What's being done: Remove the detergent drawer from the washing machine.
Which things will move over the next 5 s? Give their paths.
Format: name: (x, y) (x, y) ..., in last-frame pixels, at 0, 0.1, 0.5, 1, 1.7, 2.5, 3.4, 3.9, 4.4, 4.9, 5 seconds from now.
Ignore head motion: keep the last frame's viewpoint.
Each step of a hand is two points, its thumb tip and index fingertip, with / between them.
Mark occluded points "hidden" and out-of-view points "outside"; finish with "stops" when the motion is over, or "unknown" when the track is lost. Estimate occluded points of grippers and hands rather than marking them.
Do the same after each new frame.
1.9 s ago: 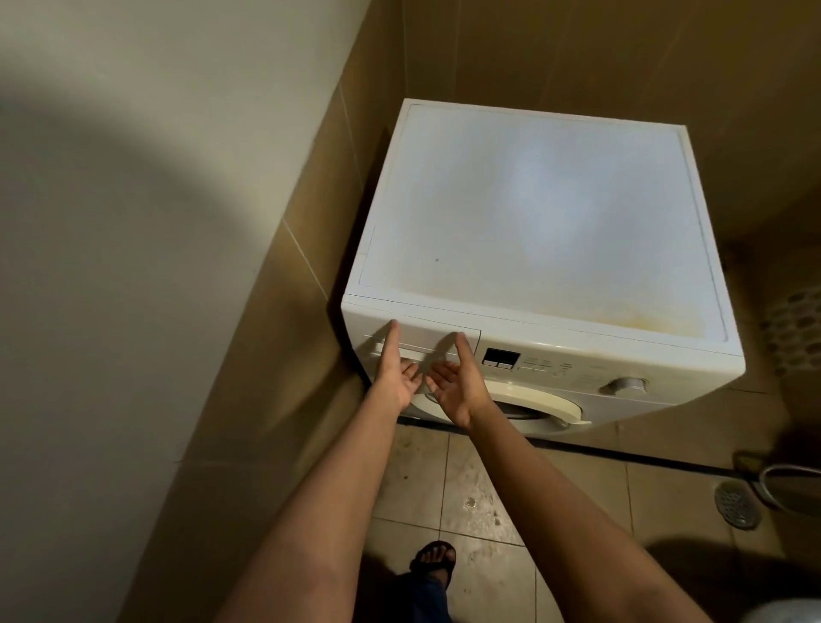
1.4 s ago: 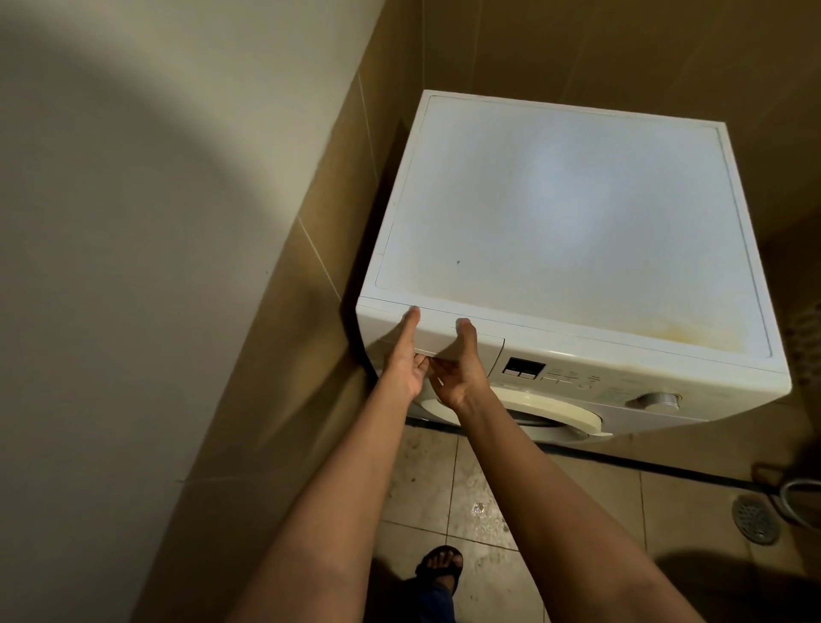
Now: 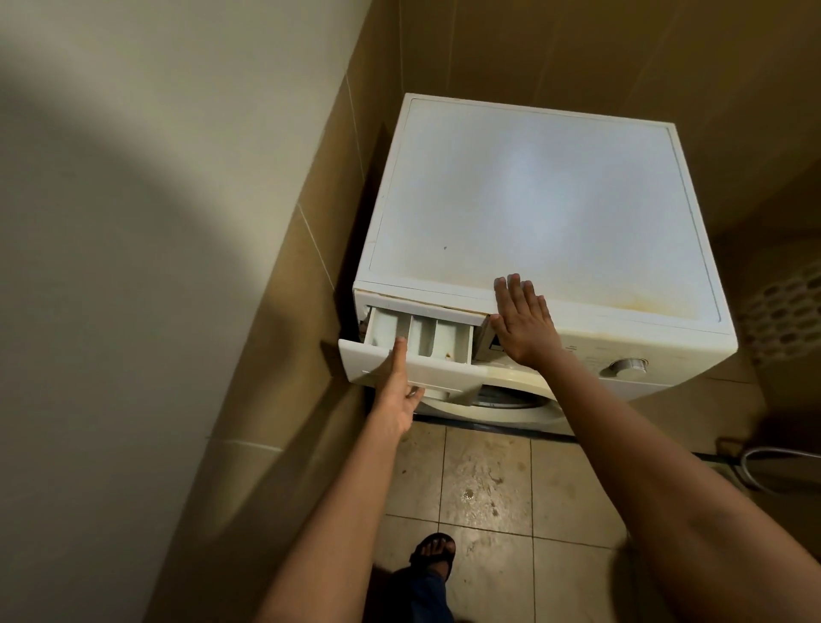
white detergent drawer with blue insert: (416, 349) (415, 356) (416, 365) (412, 367) (411, 364) (406, 360) (406, 362) (406, 364) (413, 391) (447, 438) (478, 446)
left hand: (407, 341)/(402, 360) (409, 362)/(399, 378) (415, 386)/(398, 394) (408, 389)/(392, 394) (408, 389)/(393, 392) (407, 379)/(391, 388) (407, 389)/(393, 394) (408, 385)/(394, 389) (404, 429)/(397, 426) (438, 481)/(432, 471) (465, 493)/(452, 480)
right hand: (494, 314)/(504, 280) (494, 319)/(504, 283) (487, 354)/(508, 312) (463, 409)/(456, 403) (457, 402)/(456, 402) (423, 321)/(432, 335) (425, 326)/(436, 338) (420, 327)/(432, 334) (417, 358)/(433, 369) (492, 397)/(489, 409) (545, 410)/(540, 419)

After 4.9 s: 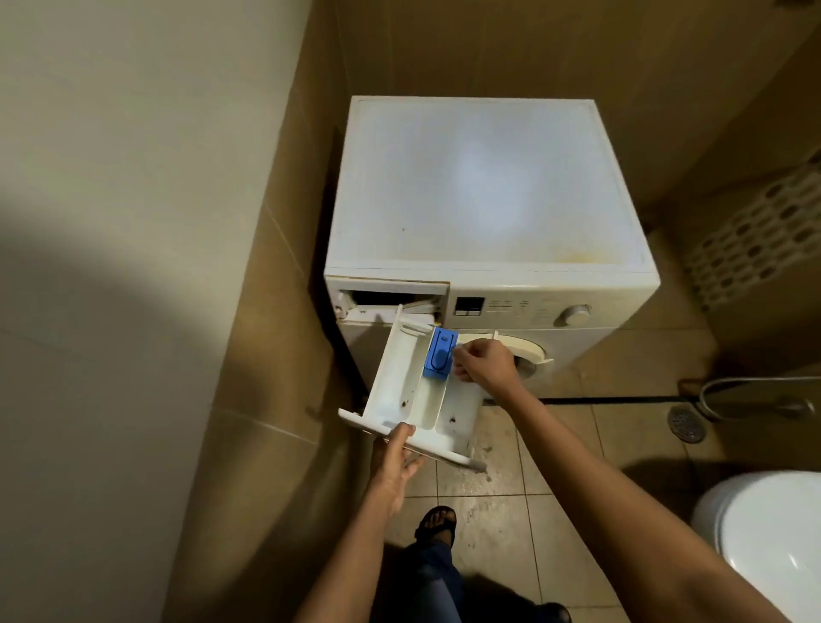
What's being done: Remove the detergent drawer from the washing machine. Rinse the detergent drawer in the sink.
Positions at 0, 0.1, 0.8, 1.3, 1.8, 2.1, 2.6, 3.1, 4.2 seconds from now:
white detergent drawer with blue insert: (423, 392) (450, 393) outside outside hidden hidden hidden hidden hidden
left hand: (419, 429)/(414, 425) (443, 433)/(433, 429) outside outside unknown
right hand: (458, 350)/(457, 362) (502, 353)/(499, 361) outside unknown

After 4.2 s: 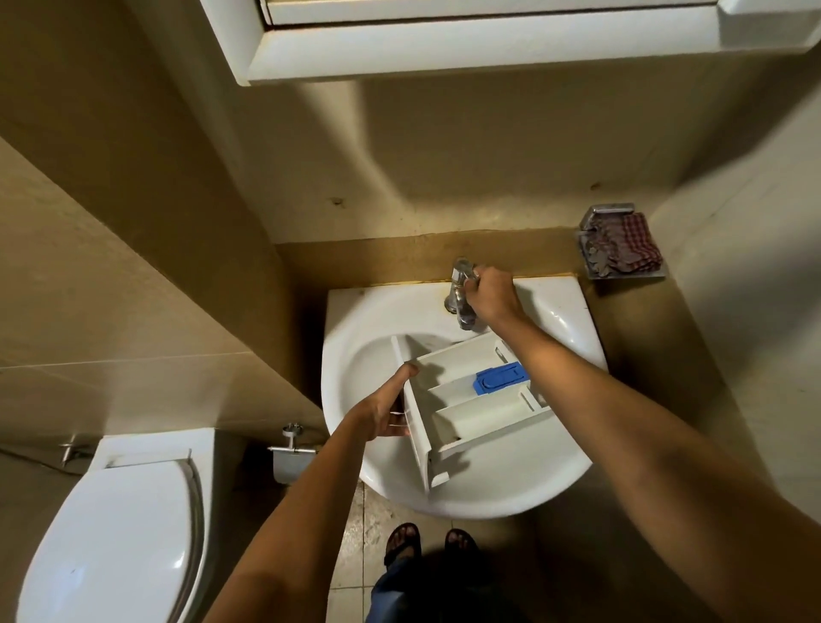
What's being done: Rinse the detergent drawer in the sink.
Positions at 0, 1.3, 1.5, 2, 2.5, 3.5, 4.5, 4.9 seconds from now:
left hand: (418, 370)/(425, 401) (438, 363)/(437, 386) (441, 360)/(438, 381) (441, 362)/(440, 382) (440, 357)/(436, 380) (440, 363)/(439, 385) (451, 363)/(444, 380) (447, 363)/(429, 385)
right hand: (475, 278)/(472, 280) (476, 360)/(470, 362) (439, 374)/(438, 381) (440, 378)/(438, 388) (437, 377)/(437, 384) (443, 369)/(442, 342) (444, 370)/(441, 344) (447, 369)/(455, 334)

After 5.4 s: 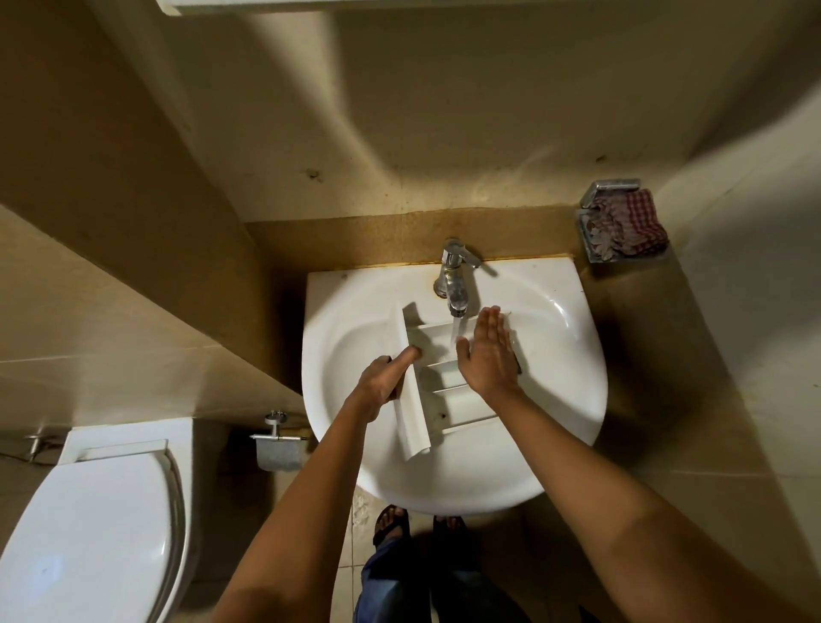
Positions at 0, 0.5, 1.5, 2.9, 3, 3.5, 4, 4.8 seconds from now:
left hand: (421, 352)/(413, 370) (421, 347)/(413, 375) (417, 346)/(420, 369) (433, 343)/(416, 370) (432, 342)/(413, 369) (433, 340)/(411, 365) (435, 354)/(411, 376) (434, 359)/(412, 377)
right hand: (464, 338)/(488, 310) (434, 355)/(445, 318) (432, 359)/(444, 375) (443, 369)/(449, 382) (447, 375)/(454, 388) (444, 406)/(452, 370) (489, 370)/(489, 358) (444, 343)/(440, 343)

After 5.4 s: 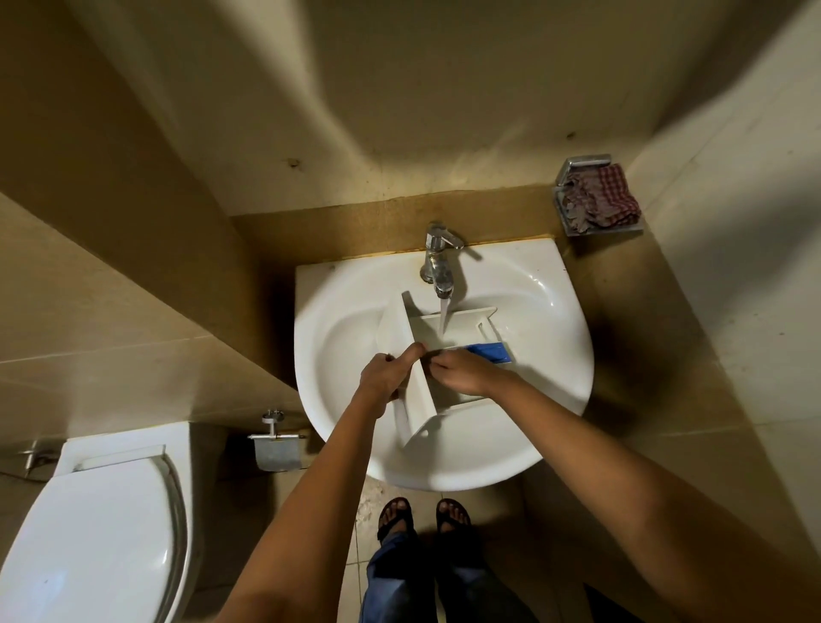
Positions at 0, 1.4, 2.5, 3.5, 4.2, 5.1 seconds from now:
right hand: (429, 364)/(433, 380) (433, 378)/(430, 388) (489, 373)/(499, 384) (434, 305)/(428, 300) (472, 386)/(488, 408) (436, 305)/(428, 299)

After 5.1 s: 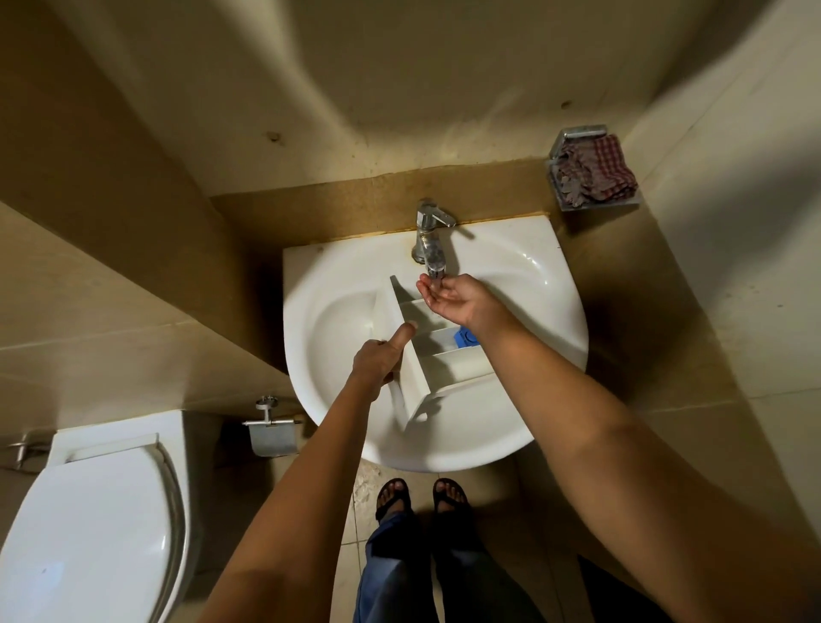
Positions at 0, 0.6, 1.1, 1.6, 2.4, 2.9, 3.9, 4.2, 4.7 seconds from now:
right hand: (432, 286)/(424, 280) (433, 304)/(426, 304) (429, 349)/(437, 362) (435, 317)/(433, 328) (401, 299)/(393, 298) (437, 288)/(422, 291) (467, 318)/(472, 330) (429, 321)/(431, 319) (435, 290)/(432, 293)

